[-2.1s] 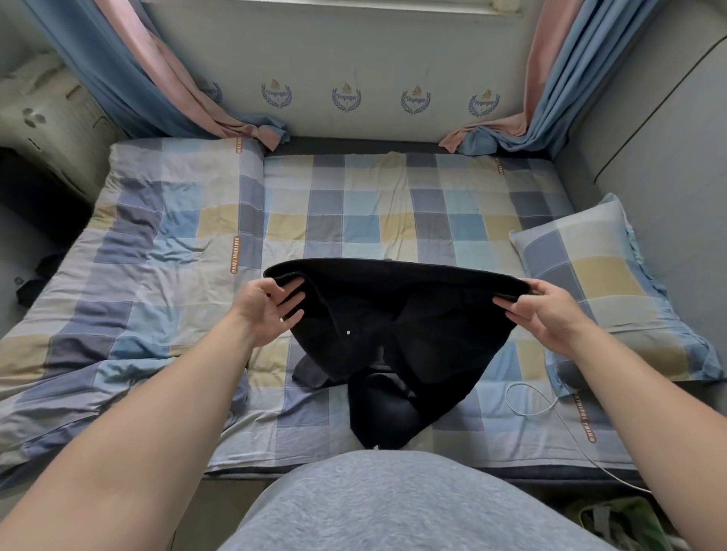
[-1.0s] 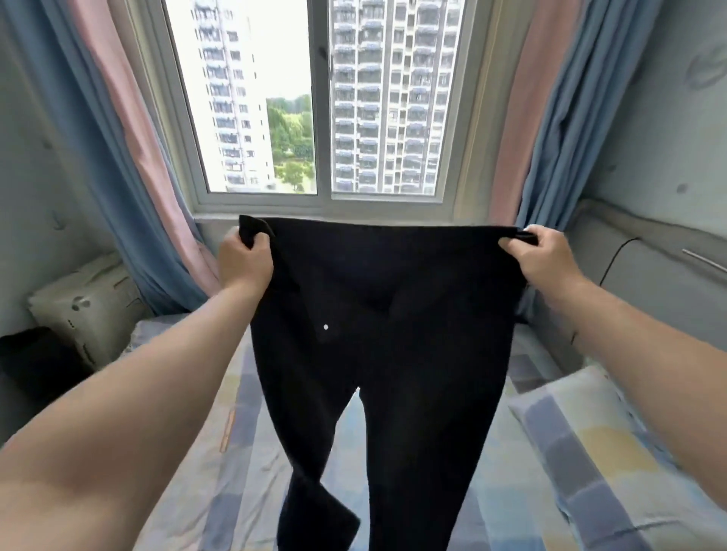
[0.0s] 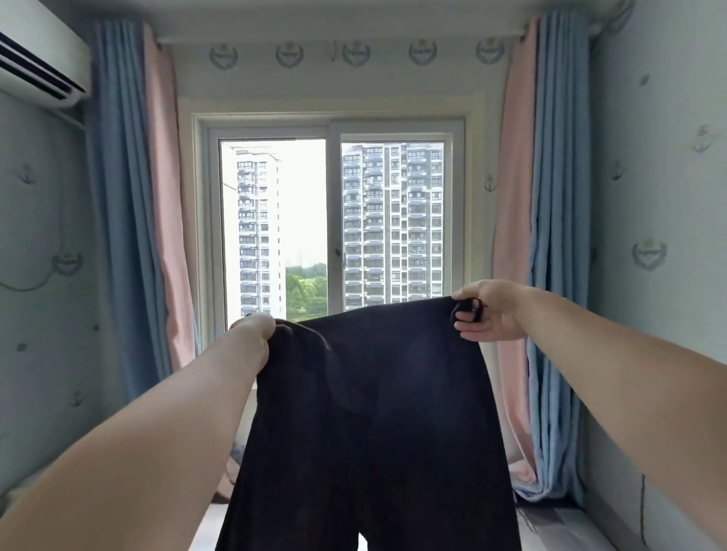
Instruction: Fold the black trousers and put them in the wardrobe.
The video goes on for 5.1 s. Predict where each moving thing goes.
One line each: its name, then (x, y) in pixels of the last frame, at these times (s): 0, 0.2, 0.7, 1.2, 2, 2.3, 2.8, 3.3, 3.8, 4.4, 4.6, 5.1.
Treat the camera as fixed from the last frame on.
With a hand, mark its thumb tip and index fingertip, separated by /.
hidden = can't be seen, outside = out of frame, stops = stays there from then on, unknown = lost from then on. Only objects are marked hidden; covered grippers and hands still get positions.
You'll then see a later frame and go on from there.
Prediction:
black trousers: (369, 454) (367, 425) (376, 361) (356, 345) (93, 336) outside hidden hidden outside outside outside outside
left hand: (265, 329)/(284, 338) (287, 296)/(308, 298) (377, 246)/(377, 237) (334, 253)/(342, 225) (162, 190)/(161, 199) (63, 150)/(65, 154) outside unknown
right hand: (453, 302)/(462, 308) (435, 271)/(437, 283) (396, 206)/(387, 214) (424, 217)/(455, 212) (280, 188)/(279, 185) (219, 139)/(209, 142) outside outside (65, 516)/(60, 529) outside outside outside

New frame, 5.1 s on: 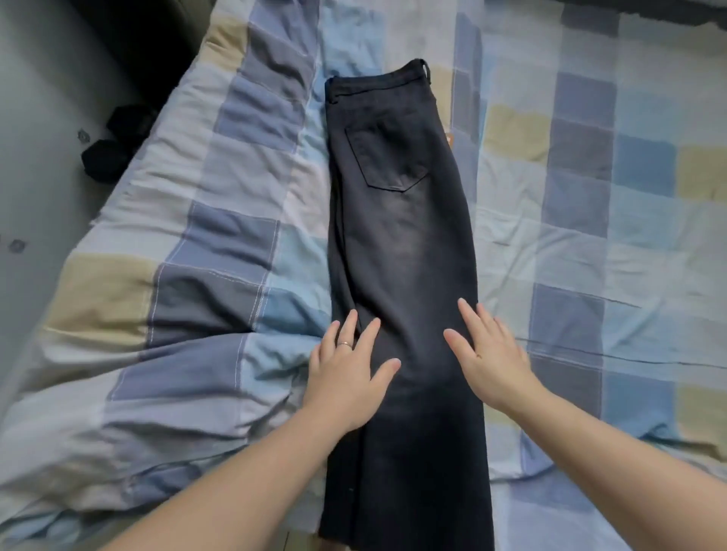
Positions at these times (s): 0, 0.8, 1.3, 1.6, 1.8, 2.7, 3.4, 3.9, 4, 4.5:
black trousers: (409, 341) (411, 384) (409, 400) (397, 383) (395, 376) (397, 388) (401, 517) outside outside outside
left hand: (394, 355)/(375, 313) (390, 490)/(357, 475) (354, 519)/(346, 536) (333, 510)/(328, 531) outside/(346, 548) outside outside unknown
right hand: (450, 328)/(461, 297) (478, 513)/(488, 478) (472, 516)/(463, 519) (449, 533)/(449, 542) outside outside outside unknown

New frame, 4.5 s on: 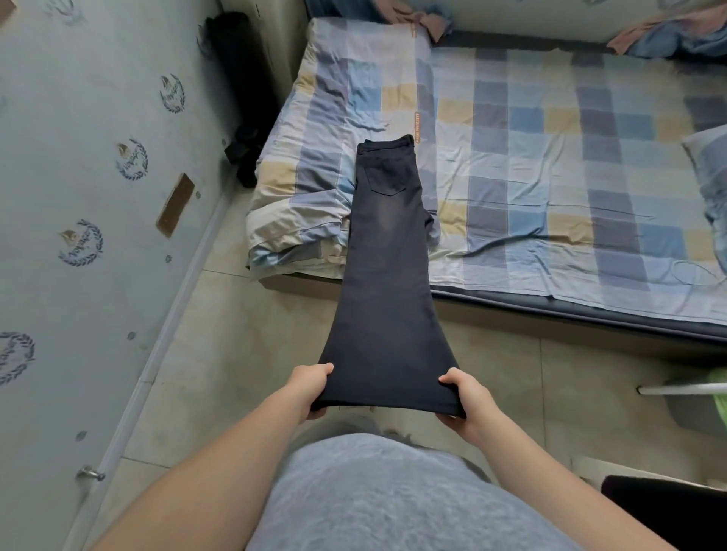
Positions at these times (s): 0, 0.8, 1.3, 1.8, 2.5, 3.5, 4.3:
black trousers: (389, 273) (378, 185) (381, 178) (385, 173) (385, 173) (385, 164) (393, 150)
left hand: (332, 369)/(331, 378) (338, 177)/(340, 186) (351, 128)/(352, 135) (360, 130)/(366, 143) (370, 222)/(376, 231) (355, 225)/(351, 224) (361, 127)/(365, 128)
right hand: (439, 382)/(438, 380) (421, 180)/(423, 186) (420, 133)/(421, 134) (415, 133)/(412, 143) (415, 216)/(406, 225) (421, 224)/(421, 226) (423, 129)/(418, 132)

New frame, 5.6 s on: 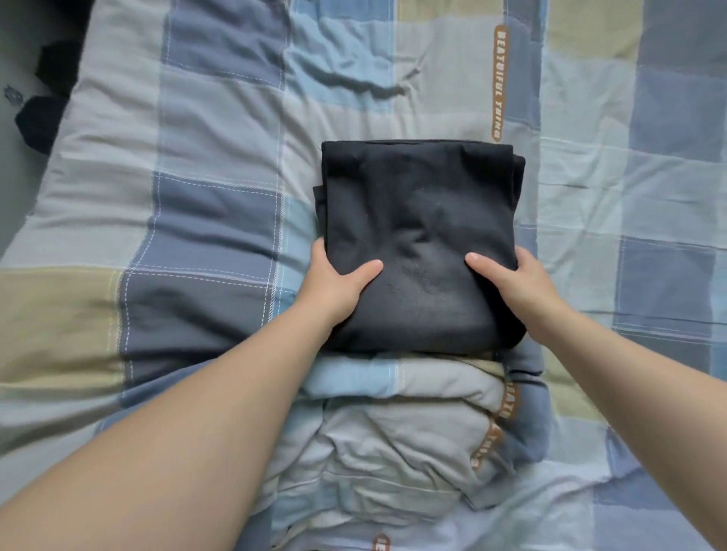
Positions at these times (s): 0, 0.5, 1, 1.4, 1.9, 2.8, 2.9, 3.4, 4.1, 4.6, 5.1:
black trousers: (418, 247) (448, 520) hidden hidden hidden hidden hidden hidden hidden hidden hidden
left hand: (383, 259)/(331, 241) (367, 496)/(356, 468) outside unknown
right hand: (465, 255)/(481, 251) (550, 506)/(520, 528) unknown

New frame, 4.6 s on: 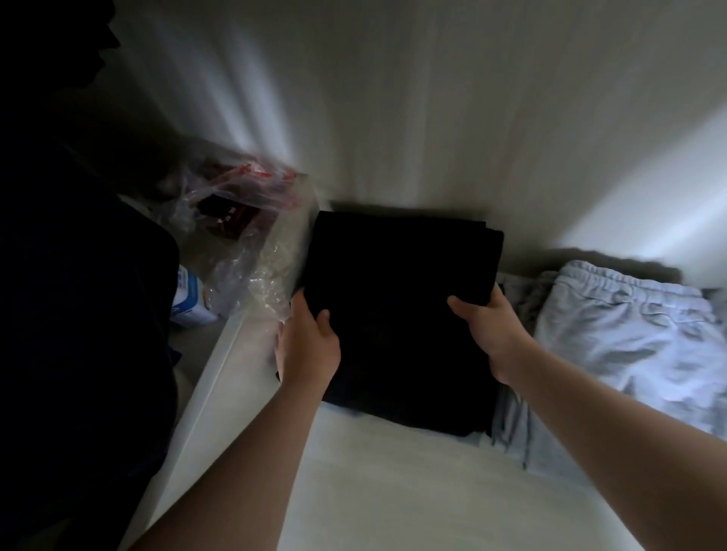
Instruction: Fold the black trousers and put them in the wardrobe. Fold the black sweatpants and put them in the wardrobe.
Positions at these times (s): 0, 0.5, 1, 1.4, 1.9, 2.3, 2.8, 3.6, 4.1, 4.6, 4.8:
black trousers: (400, 322) (388, 312) (388, 312) (388, 312) (388, 312) (388, 312) (388, 312) hidden hidden hidden hidden
left hand: (321, 311)/(304, 288) (360, 388)/(347, 350) outside/(414, 532) outside unknown
right hand: (449, 299)/(456, 274) (435, 370)/(479, 315) outside/(490, 481) outside unknown

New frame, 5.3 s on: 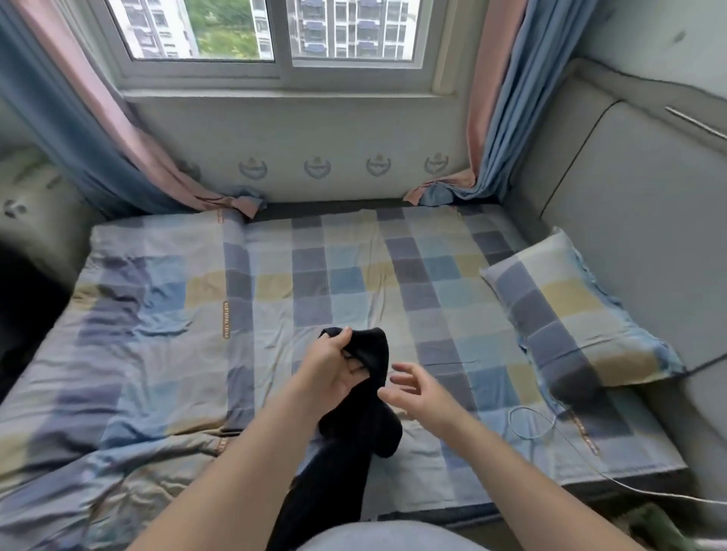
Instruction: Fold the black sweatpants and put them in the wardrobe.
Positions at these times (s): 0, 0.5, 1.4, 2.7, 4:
black sweatpants: (352, 426) (405, 361) (451, 356) (457, 320) (469, 373)
left hand: (351, 330)/(359, 337) (379, 297)/(396, 297) (454, 352)/(450, 339) (471, 334)/(470, 336) (457, 310)/(435, 299)
right hand: (375, 389)/(387, 366) (429, 372)/(428, 375) (474, 258)/(463, 267) (464, 232)/(451, 239) (474, 291)/(467, 313)

